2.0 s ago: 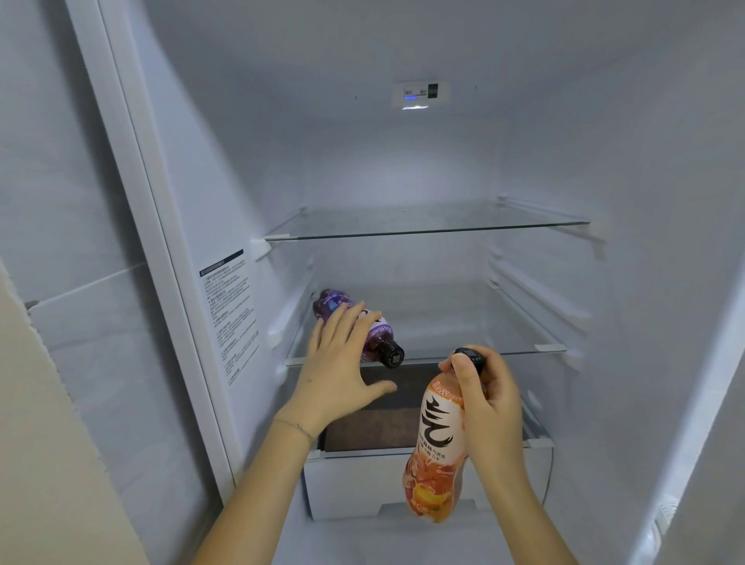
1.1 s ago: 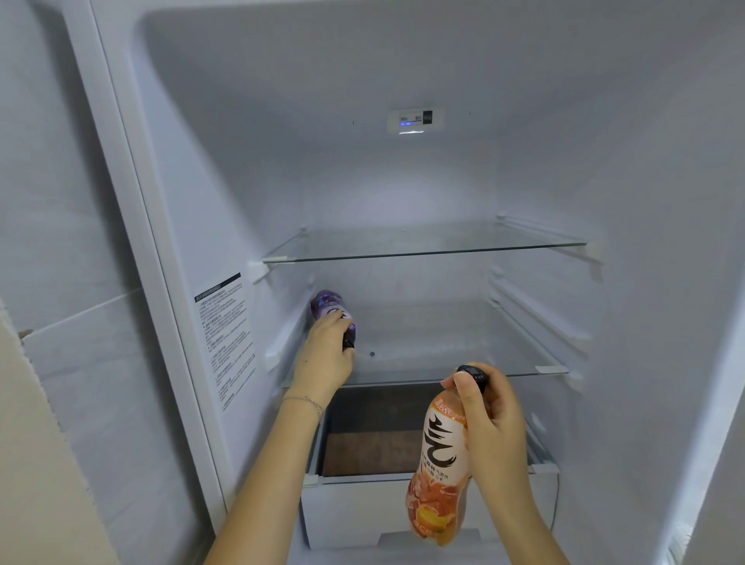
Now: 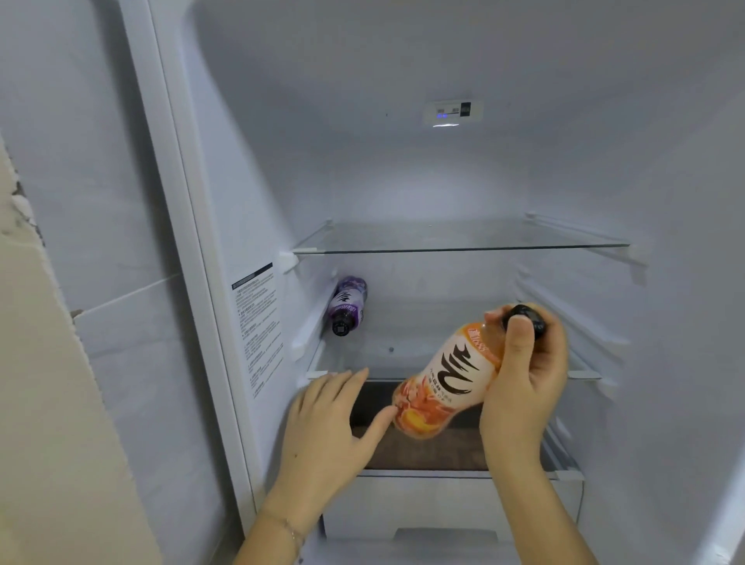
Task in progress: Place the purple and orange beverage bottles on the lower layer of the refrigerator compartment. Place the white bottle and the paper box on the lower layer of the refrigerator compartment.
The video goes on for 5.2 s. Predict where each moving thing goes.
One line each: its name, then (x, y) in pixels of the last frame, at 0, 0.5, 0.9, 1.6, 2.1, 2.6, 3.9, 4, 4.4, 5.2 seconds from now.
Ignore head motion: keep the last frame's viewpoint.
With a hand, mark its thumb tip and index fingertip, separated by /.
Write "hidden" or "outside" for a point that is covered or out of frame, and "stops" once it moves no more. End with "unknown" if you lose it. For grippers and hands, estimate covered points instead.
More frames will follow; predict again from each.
orange beverage bottle: (459, 373) (403, 323) (386, 318) (380, 307) (379, 304) (365, 321) hidden hidden hidden hidden
left hand: (393, 412)/(370, 366) (384, 416)/(363, 369) (389, 405)/(367, 364) (385, 403)/(363, 361) (400, 398)/(375, 353) (426, 422)/(404, 338) unknown
right hand: (522, 316)/(511, 312) (426, 296)/(434, 283) (389, 317)/(401, 295) (379, 336)/(383, 312) (368, 334)/(388, 295) (434, 416)/(469, 341) unknown

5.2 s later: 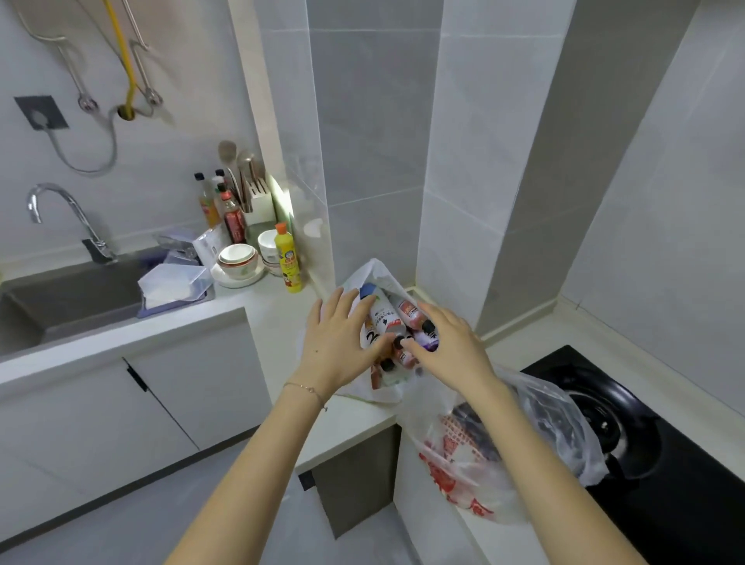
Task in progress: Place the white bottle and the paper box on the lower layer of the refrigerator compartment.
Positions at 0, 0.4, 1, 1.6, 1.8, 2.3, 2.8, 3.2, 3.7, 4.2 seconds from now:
blue and pink drink carton: hidden hidden (340, 340) (336, 338) (343, 331) (365, 312) (345, 305) (344, 301) (360, 303) (363, 294)
left hand: (391, 331)/(372, 294) (386, 312)/(377, 295) (328, 359)/(336, 336) (324, 354)/(324, 333) (329, 350)/(329, 330) (366, 331)/(363, 292) (356, 315)/(344, 290) (355, 313)/(342, 286) (376, 314)/(361, 283) (377, 308)/(367, 274)
right hand: (403, 336)/(418, 298) (387, 331)/(398, 307) (336, 345)/(343, 342) (327, 346)/(329, 343) (333, 345)/(336, 341) (359, 301)/(370, 303) (380, 341)/(401, 336) (390, 340)/(394, 343) (393, 312)/(403, 316) (398, 286)/(409, 290)

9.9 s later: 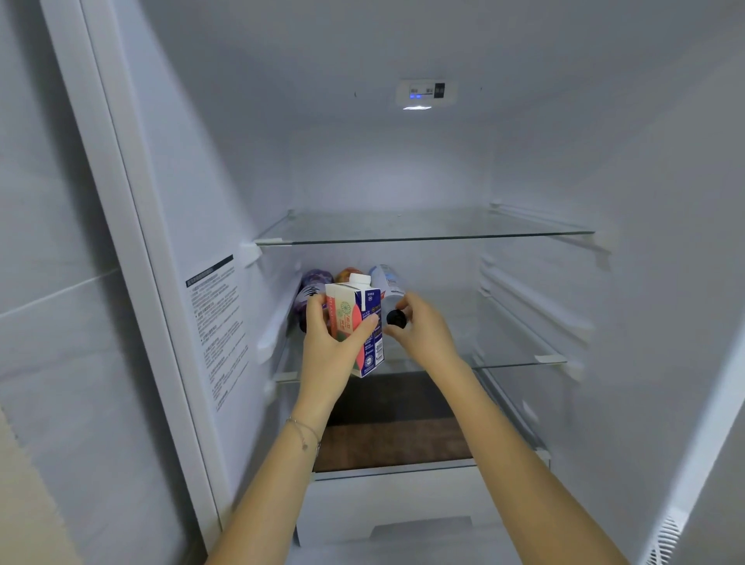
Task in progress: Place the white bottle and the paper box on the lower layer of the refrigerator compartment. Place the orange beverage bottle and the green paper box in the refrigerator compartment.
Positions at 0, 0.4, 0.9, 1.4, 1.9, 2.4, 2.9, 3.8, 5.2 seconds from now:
blue and pink drink carton: (355, 326) (382, 331) (415, 334) (463, 302) (462, 280) (465, 268) (468, 265) (468, 292) hidden
left hand: (372, 318)/(335, 288) (405, 328)/(367, 294) (422, 334)/(397, 299) (404, 339)/(379, 305) (403, 335)/(376, 297) (403, 313)/(375, 280) (409, 319)/(381, 287) (539, 419)/(507, 331) unknown
right hand: (383, 324)/(395, 308) (410, 308)/(407, 298) (416, 316)/(423, 286) (447, 294)/(484, 277) (442, 290)/(482, 274) (448, 279)/(484, 265) (442, 276)/(481, 274) (544, 419)/(598, 322) unknown

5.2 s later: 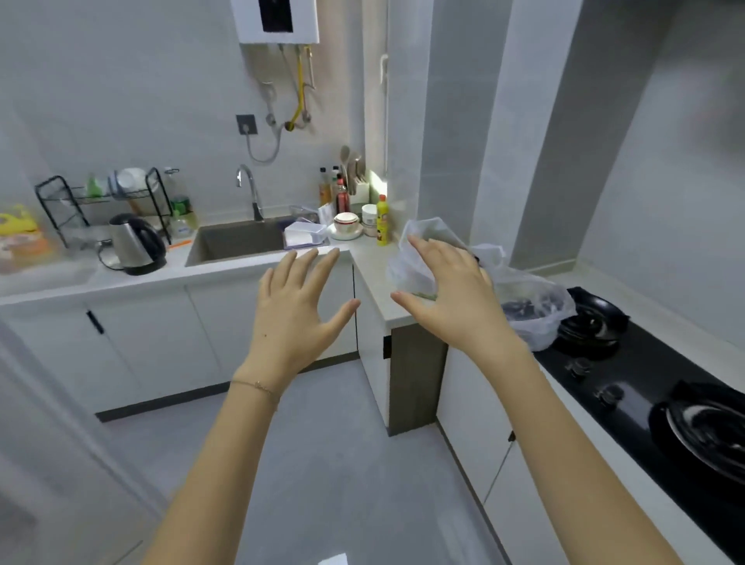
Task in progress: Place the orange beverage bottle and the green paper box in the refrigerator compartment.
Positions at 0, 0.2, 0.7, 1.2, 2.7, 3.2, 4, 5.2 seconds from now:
orange beverage bottle: hidden (428, 247) (428, 247) (428, 247) (428, 247) (429, 251) (438, 230) (407, 224)
left hand: (355, 297)/(334, 247) (388, 267)/(374, 229) (431, 247)/(423, 225) (447, 231)/(437, 220) (427, 232)/(431, 227) (420, 231)/(430, 221) (438, 243)/(439, 221) (415, 229)/(407, 213)
right hand: (393, 288)/(411, 227) (422, 264)/(441, 218) (462, 248)/(477, 223) (458, 237)/(465, 219) (428, 252)/(437, 238) (431, 256)/(434, 249) (439, 219)/(441, 214) (418, 272)/(418, 261)

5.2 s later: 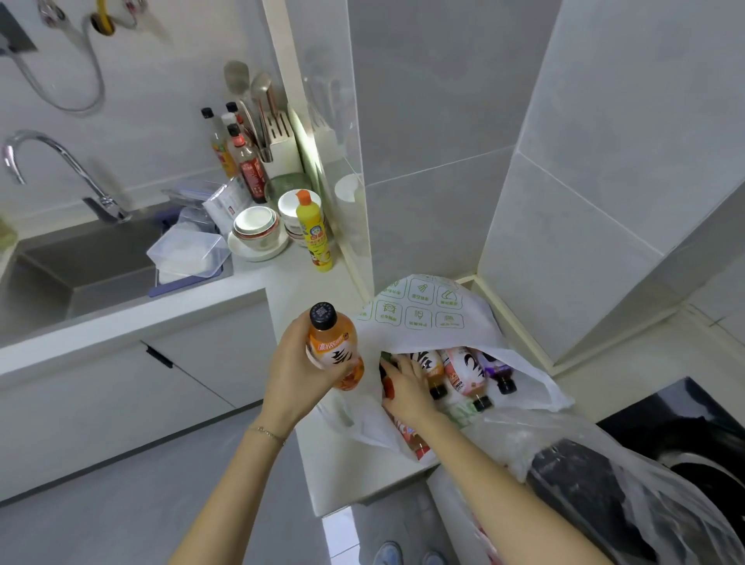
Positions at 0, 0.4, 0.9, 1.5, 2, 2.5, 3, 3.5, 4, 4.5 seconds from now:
orange beverage bottle: (334, 347) (332, 348) (329, 354) (336, 364) (357, 377) (333, 375) (327, 365) (327, 360) (326, 358) (315, 364)
green and white paper box: hidden hidden hidden hidden hidden hidden (375, 400) (377, 394) (380, 363) (374, 338)
left hand: (354, 361)/(332, 316) (352, 361)/(327, 316) (350, 367)/(326, 320) (356, 379)/(334, 329) (374, 398)/(356, 341) (350, 391)/(335, 346) (343, 381)/(329, 337) (343, 376)/(329, 334) (345, 371)/(324, 328) (336, 373)/(306, 332)
right hand: (379, 393)/(379, 356) (362, 397)/(372, 355) (360, 408)/(375, 374) (363, 413)/(367, 383) (396, 395)/(389, 378) (375, 405)/(385, 379) (364, 400)/(380, 391) (364, 396)/(383, 397) (376, 356)/(393, 345) (367, 311)/(399, 298)

